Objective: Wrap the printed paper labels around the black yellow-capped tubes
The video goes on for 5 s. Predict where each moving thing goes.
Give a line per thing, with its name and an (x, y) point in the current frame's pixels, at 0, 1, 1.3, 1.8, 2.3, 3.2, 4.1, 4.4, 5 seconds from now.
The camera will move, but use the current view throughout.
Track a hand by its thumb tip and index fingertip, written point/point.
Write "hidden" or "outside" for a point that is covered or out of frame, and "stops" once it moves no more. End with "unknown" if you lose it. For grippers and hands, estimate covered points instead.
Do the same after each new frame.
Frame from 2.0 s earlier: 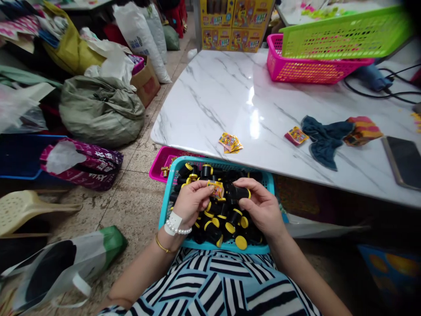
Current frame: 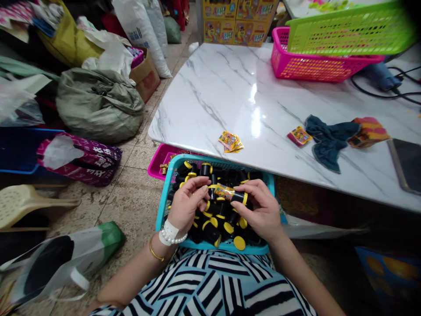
yellow printed label: (222, 191) (226, 195) (223, 191) (222, 194) (223, 196) (221, 200) (226, 201) (226, 193) (228, 194)
black yellow-capped tube: (238, 197) (230, 196) (228, 194) (224, 195) (225, 197) (223, 203) (227, 204) (229, 196) (231, 196)
left hand: (212, 187)/(210, 180) (232, 203)/(232, 191) (230, 194)/(232, 195) (224, 190)/(222, 192) (224, 200)/(228, 190) (222, 189)/(222, 199) (231, 197)/(228, 207) (228, 188)/(226, 196) (232, 202)/(233, 190)
right hand: (235, 201)/(235, 190) (233, 204)/(235, 192) (226, 203)/(228, 195) (226, 202)/(227, 189) (234, 191)/(224, 200) (228, 210)/(225, 205) (233, 212)/(232, 210) (230, 205)/(235, 196) (235, 201)/(235, 193)

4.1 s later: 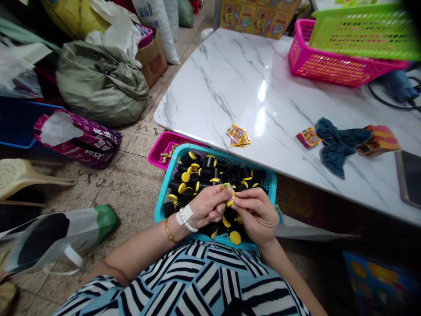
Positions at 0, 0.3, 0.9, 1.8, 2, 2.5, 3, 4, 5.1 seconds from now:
black yellow-capped tube: (230, 197) (232, 189) (233, 189) (233, 192) (231, 202) (231, 201) (230, 201) hidden hidden
left hand: (235, 189)/(229, 200) (232, 181)/(229, 189) (234, 195)/(236, 184) (229, 182)/(231, 188) (232, 186)/(233, 191) (232, 188)/(232, 197) (233, 191)/(229, 202) unknown
right hand: (234, 205)/(234, 202) (231, 198)/(238, 190) (236, 195)/(237, 186) (237, 200)/(241, 182) (235, 203)/(237, 199) (234, 207)/(235, 204) (236, 206)/(235, 203) (253, 215)/(246, 211) (226, 192)/(224, 179)

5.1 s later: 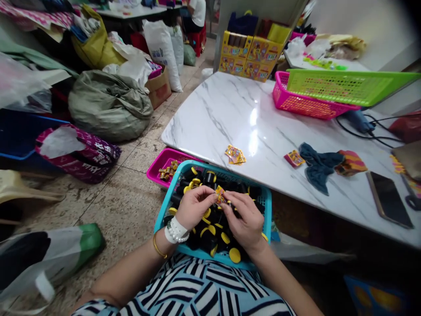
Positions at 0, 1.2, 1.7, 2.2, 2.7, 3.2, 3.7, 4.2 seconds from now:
yellow printed label: (219, 194) (223, 200) (228, 197) (226, 200) (227, 200) (215, 198) (222, 201) (226, 197)
black yellow-capped tube: hidden hidden hidden hidden hidden (237, 252) (247, 219) (241, 200)
left hand: (221, 195)/(219, 198) (220, 192)/(216, 203) (215, 197)/(217, 203) (218, 197)/(221, 199) (223, 199)/(224, 201) (214, 197)/(210, 201) (226, 198)/(221, 201) (224, 185)/(222, 198)
right hand: (227, 204)/(226, 192) (231, 195)/(229, 194) (234, 198)/(233, 206) (231, 201)/(230, 209) (231, 205)/(230, 212) (238, 248)/(228, 239) (249, 226)/(247, 209) (244, 203)/(246, 195)

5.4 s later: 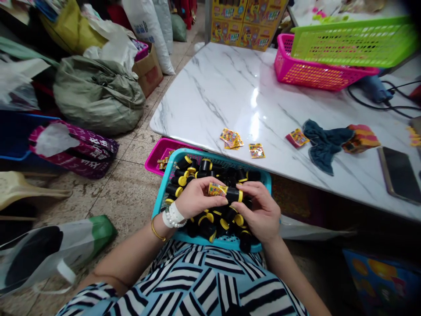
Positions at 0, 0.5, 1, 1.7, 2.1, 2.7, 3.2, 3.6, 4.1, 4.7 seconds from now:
yellow printed label: (218, 190) (220, 187) (226, 174) (222, 185) (223, 188) (227, 186) (224, 184) (228, 188) (227, 194) (229, 184)
black yellow-capped tube: (234, 194) (227, 190) (233, 176) (226, 186) (227, 189) (231, 187) (228, 185) (229, 192) (228, 197) (231, 187)
left hand: (230, 203)/(228, 191) (238, 193)/(236, 186) (235, 177)/(230, 174) (230, 190)/(234, 181) (231, 195)/(233, 187) (233, 193)/(235, 186) (232, 193)/(233, 177) (229, 179)/(225, 188) (231, 183)/(228, 196) (233, 177)/(230, 182)
right hand: (234, 203)/(238, 189) (233, 194)/(230, 182) unknown

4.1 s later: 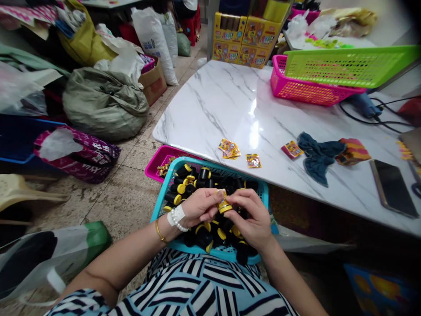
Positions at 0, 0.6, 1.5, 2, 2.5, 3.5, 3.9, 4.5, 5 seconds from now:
yellow printed label: (224, 202) (226, 192) (227, 197) (227, 202) (228, 210) (227, 206) (223, 206) (212, 201) hidden
black yellow-capped tube: (225, 205) (228, 195) (229, 198) (230, 202) (230, 211) (228, 209) (224, 210) (213, 203) hidden
left hand: (227, 191)/(225, 204) (229, 186)/(227, 190) (233, 212)/(236, 193) (229, 198)/(228, 196) (229, 197)/(221, 205) (231, 200)/(228, 208) (225, 202)/(223, 215) (214, 198)/(212, 198) (162, 161)/(158, 160)
right hand: (227, 210)/(227, 201) (230, 205)/(236, 193) (233, 202)/(233, 195) (237, 197)/(229, 198) (235, 214)/(236, 208) (230, 217)/(233, 214) (226, 215)/(227, 207) (236, 225)/(228, 216) (234, 254)/(232, 239)

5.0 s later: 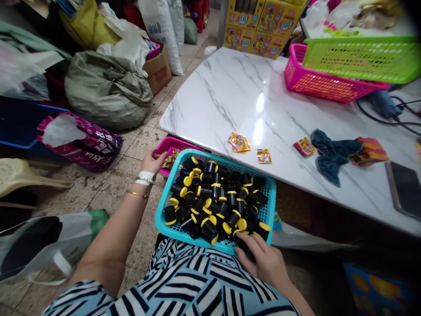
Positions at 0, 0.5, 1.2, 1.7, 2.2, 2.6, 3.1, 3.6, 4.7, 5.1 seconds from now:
yellow printed label: (264, 156) (264, 156) (264, 154) (229, 190) (226, 196) (225, 195) (218, 189) (211, 183) (223, 182) (222, 187)
black yellow-capped tube: hidden hidden hidden hidden hidden hidden hidden (207, 207) (235, 189) (235, 191)
left hand: (168, 152)/(163, 151) (205, 197)/(208, 190) (233, 200)/(234, 192) (227, 187)/(223, 191) (214, 190)/(217, 193) (216, 197)/(219, 194) (217, 196)/(217, 195) (208, 180)/(206, 184) (221, 177)/(220, 182) (220, 182)/(217, 184)
right hand: (239, 249)/(237, 234) (254, 192)/(252, 183) (262, 153)/(264, 153) (231, 192)/(237, 176) (233, 191)/(232, 205) (231, 194)/(230, 206) (224, 195)/(221, 200) (209, 210)/(208, 207) (231, 196)/(235, 181) (230, 198)/(236, 184)

